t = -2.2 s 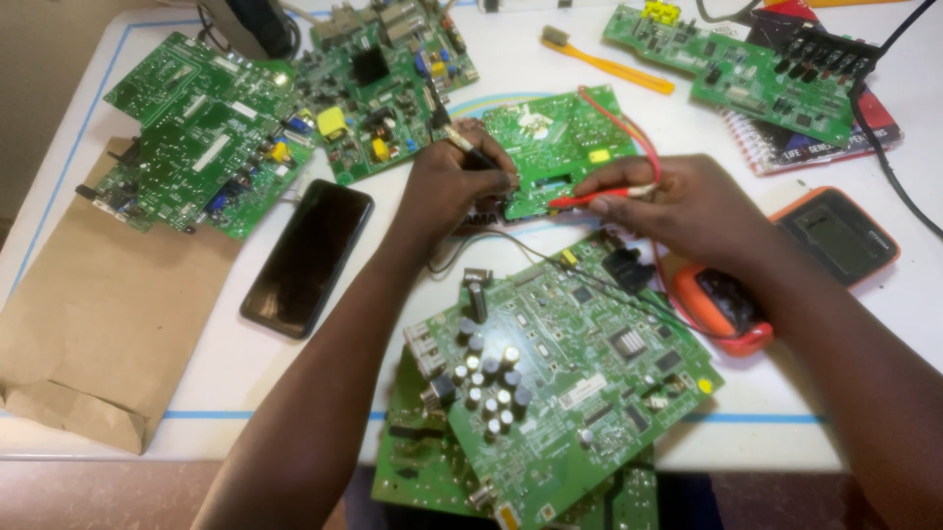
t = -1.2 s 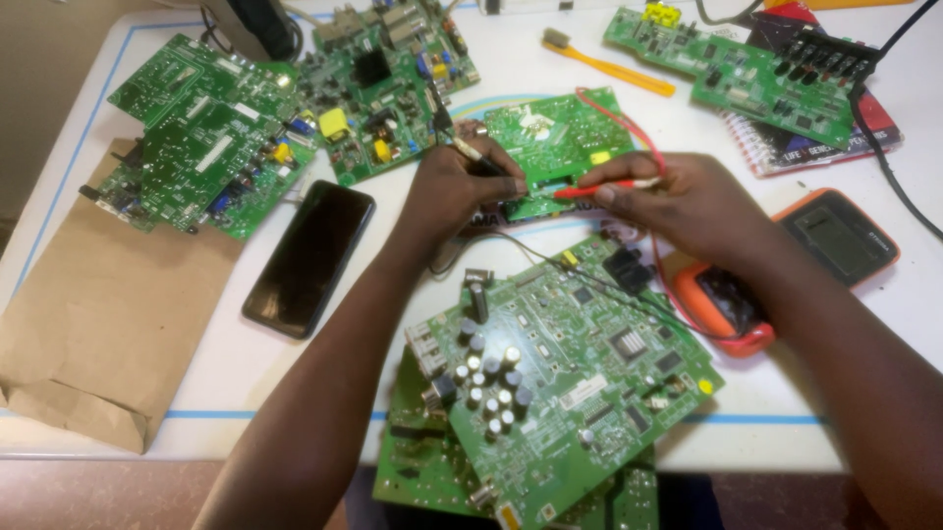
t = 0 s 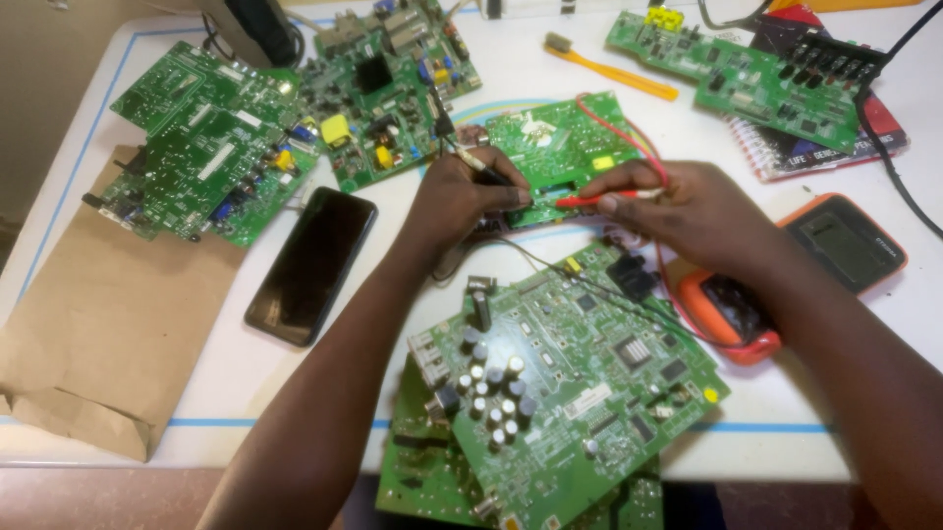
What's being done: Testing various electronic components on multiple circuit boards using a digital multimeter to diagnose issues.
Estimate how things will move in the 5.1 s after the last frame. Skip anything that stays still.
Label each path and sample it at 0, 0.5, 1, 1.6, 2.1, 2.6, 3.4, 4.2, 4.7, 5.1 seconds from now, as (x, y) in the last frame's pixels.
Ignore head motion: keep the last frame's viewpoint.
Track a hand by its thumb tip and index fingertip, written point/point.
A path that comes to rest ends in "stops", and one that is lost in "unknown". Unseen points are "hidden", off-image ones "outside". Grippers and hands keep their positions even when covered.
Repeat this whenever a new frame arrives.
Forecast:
red multimeter probe: (606, 197) (607, 196) (610, 202) (609, 203) (608, 201) (603, 208) (600, 205) (624, 170) (649, 165) (638, 166)
black multimeter probe: (488, 171) (489, 168) (490, 168) (490, 170) (485, 169) (478, 169) (480, 171) (481, 170) (499, 167) (509, 175)
left hand: (531, 201)/(532, 185) (527, 195)/(524, 192) (531, 202)/(529, 185) (531, 198)/(528, 183) (527, 199)/(524, 182) (522, 195)/(517, 177) (527, 200)/(522, 180) (525, 197)/(524, 180) (548, 184)/(538, 167) (554, 197)/(548, 178)
right hand: (606, 214)/(590, 201) (602, 203)/(590, 200) (605, 221)/(588, 206) (606, 214)/(588, 200) (606, 221)/(592, 205) (604, 219)/(583, 208) (602, 218)/(582, 206) (621, 185)/(593, 171) (630, 168)/(637, 139) (626, 179)/(633, 161)

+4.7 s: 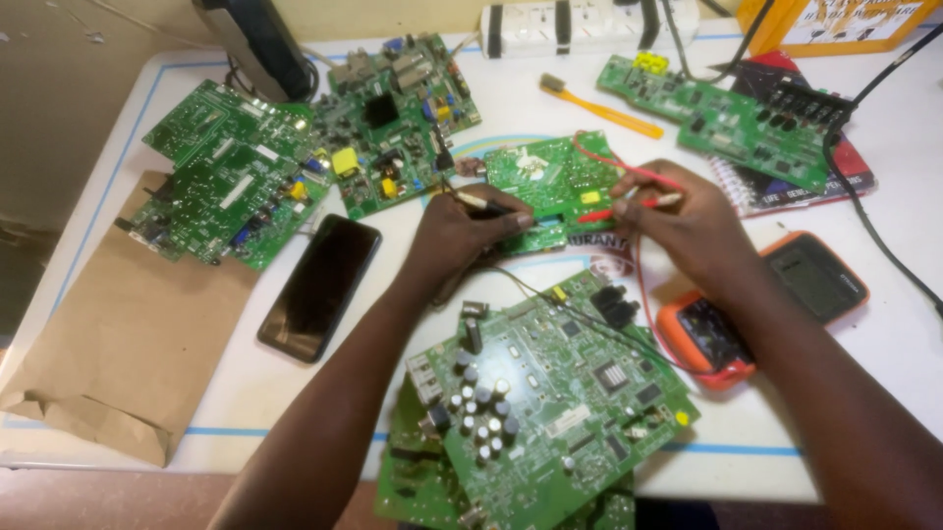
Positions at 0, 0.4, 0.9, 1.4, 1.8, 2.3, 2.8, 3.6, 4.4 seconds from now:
red multimeter probe: (626, 208) (617, 207) (615, 216) (606, 222) (610, 221) (612, 219) (611, 221) (617, 231) (618, 231)
black multimeter probe: (491, 206) (499, 213) (499, 213) (497, 212) (499, 212) (500, 213) stops
left hand: (534, 223)/(526, 206) (540, 234)/(535, 215) (538, 232)/(533, 217) (535, 230)/(528, 213) (536, 230)/(531, 213) (538, 231)/(533, 214) (537, 232)/(532, 215) (547, 245)/(535, 223) (544, 239)/(536, 223)
right hand: (609, 211)/(616, 183) (605, 219)/(613, 202) (605, 222)/(611, 207) (601, 227)/(604, 220) (605, 224)/(608, 221) (610, 222)/(613, 219) (597, 224)/(602, 211) (608, 231)/(611, 223) (609, 226)/(612, 226)

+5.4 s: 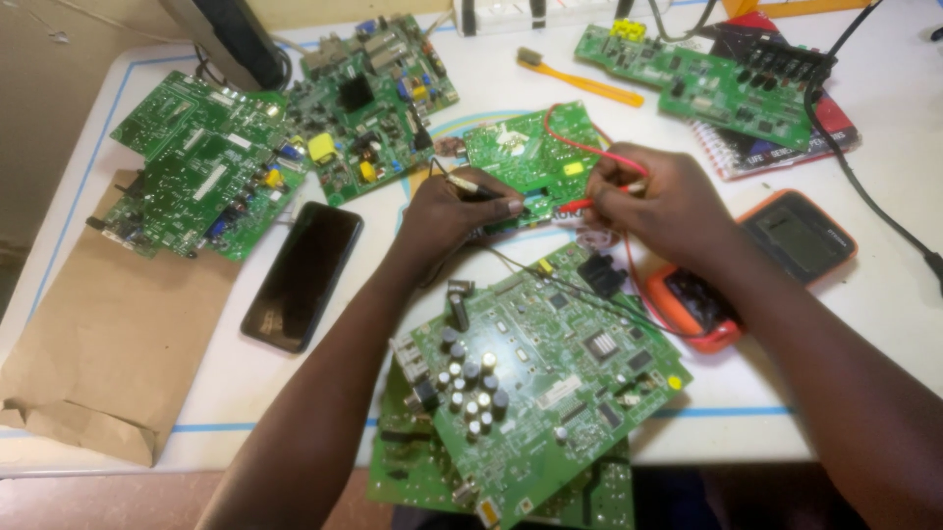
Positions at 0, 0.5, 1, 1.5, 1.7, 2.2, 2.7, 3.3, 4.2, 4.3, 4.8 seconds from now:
small green circuit board with yellow transformer: (532, 163) (532, 163) (532, 163) (537, 167) (540, 161) (592, 162) (559, 187) (525, 216) (536, 182) (529, 185) (527, 189)
red multimeter probe: (598, 197) (599, 199) (624, 137) (628, 158) (635, 151) (675, 80) (666, 133) (610, 153) (618, 164) (609, 175) (644, 147)
black multimeter probe: (482, 191) (482, 190) (471, 181) (424, 155) (407, 155) (448, 149) (455, 163) (440, 149) (436, 165) (429, 165) (445, 160)
left hand: (526, 208)/(516, 193) (525, 207)/(515, 194) (518, 194)/(510, 181) (445, 152)/(457, 147) (427, 150)/(448, 149) (441, 138)/(477, 142) (493, 187)/(491, 171) (471, 159)/(470, 159) (474, 180)/(471, 170) (468, 179)/(465, 167) (472, 177)/(482, 168)
right hand: (590, 194)/(591, 198) (590, 194)/(591, 198) (635, 134)/(613, 141) (632, 178)/(610, 158) (627, 193)/(609, 146) (674, 107)/(670, 95) (636, 140)/(629, 138) (603, 162)/(583, 149) (601, 203)/(595, 159) (592, 212)/(580, 183) (648, 121)/(623, 154)

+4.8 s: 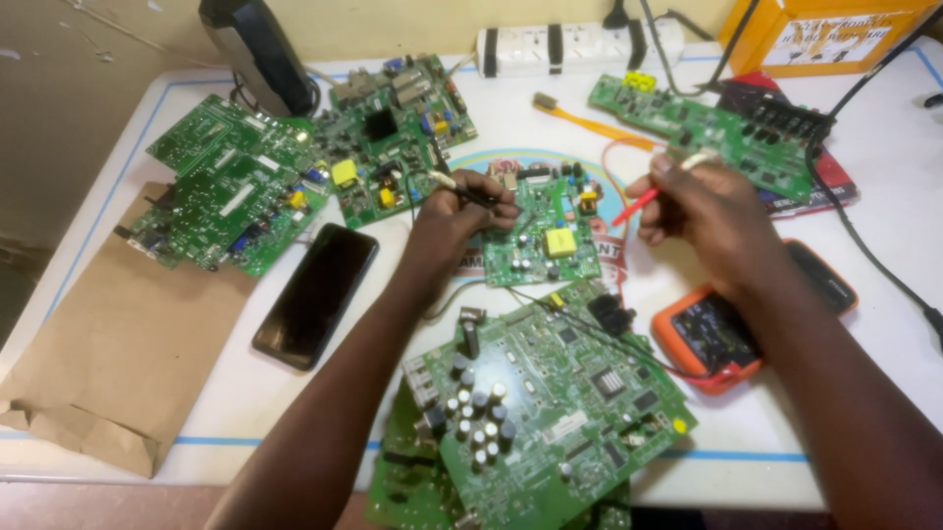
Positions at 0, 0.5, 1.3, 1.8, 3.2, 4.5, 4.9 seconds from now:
red multimeter probe: (656, 191) (643, 198) (624, 207) (614, 225) (614, 227) (616, 201) (576, 210)
black multimeter probe: (466, 191) (502, 223) (505, 222) (512, 224) (535, 259) (457, 191) (452, 196)
left hand: (490, 209)/(500, 201) (541, 241)/(544, 223) (536, 242)/(539, 229) (549, 246)/(545, 232) (562, 276)/(566, 260) (484, 192)/(495, 191) (473, 211)/(485, 211)
right hand: (660, 167)/(635, 196) (620, 214)/(622, 204) (618, 208)/(614, 218) (609, 229)/(608, 245) (606, 230)/(608, 248) (606, 231)/(590, 212) (573, 272)/(567, 221)

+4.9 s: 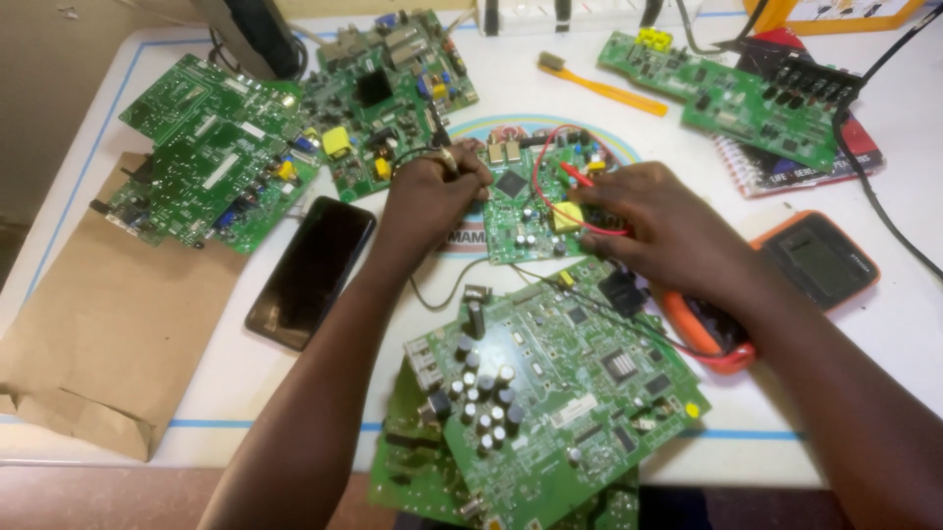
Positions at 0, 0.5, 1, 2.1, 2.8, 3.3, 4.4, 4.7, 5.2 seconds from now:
small green circuit board with yellow transformer: (544, 197) (541, 197) (541, 195) (540, 196) (532, 178) stops
red multimeter probe: (586, 181) (584, 183) (583, 182) (604, 154) (681, 147) (708, 138) (687, 154) stops
black multimeter probe: (452, 166) (447, 167) (425, 162) (452, 157) (415, 154) (419, 156) stops
left hand: (475, 183)/(488, 183) (472, 181)/(485, 177) (459, 170)/(467, 156) (483, 182)/(476, 154) (461, 163)/(455, 123) (467, 161)/(460, 123) stops
right hand: (582, 248)/(576, 194) (591, 245)/(577, 197) (594, 247)/(578, 196) (608, 196)/(596, 163) (657, 150)/(654, 164) (680, 140)/(675, 153) (661, 155)/(654, 155) (661, 157)/(655, 160) (669, 153)/(658, 162)

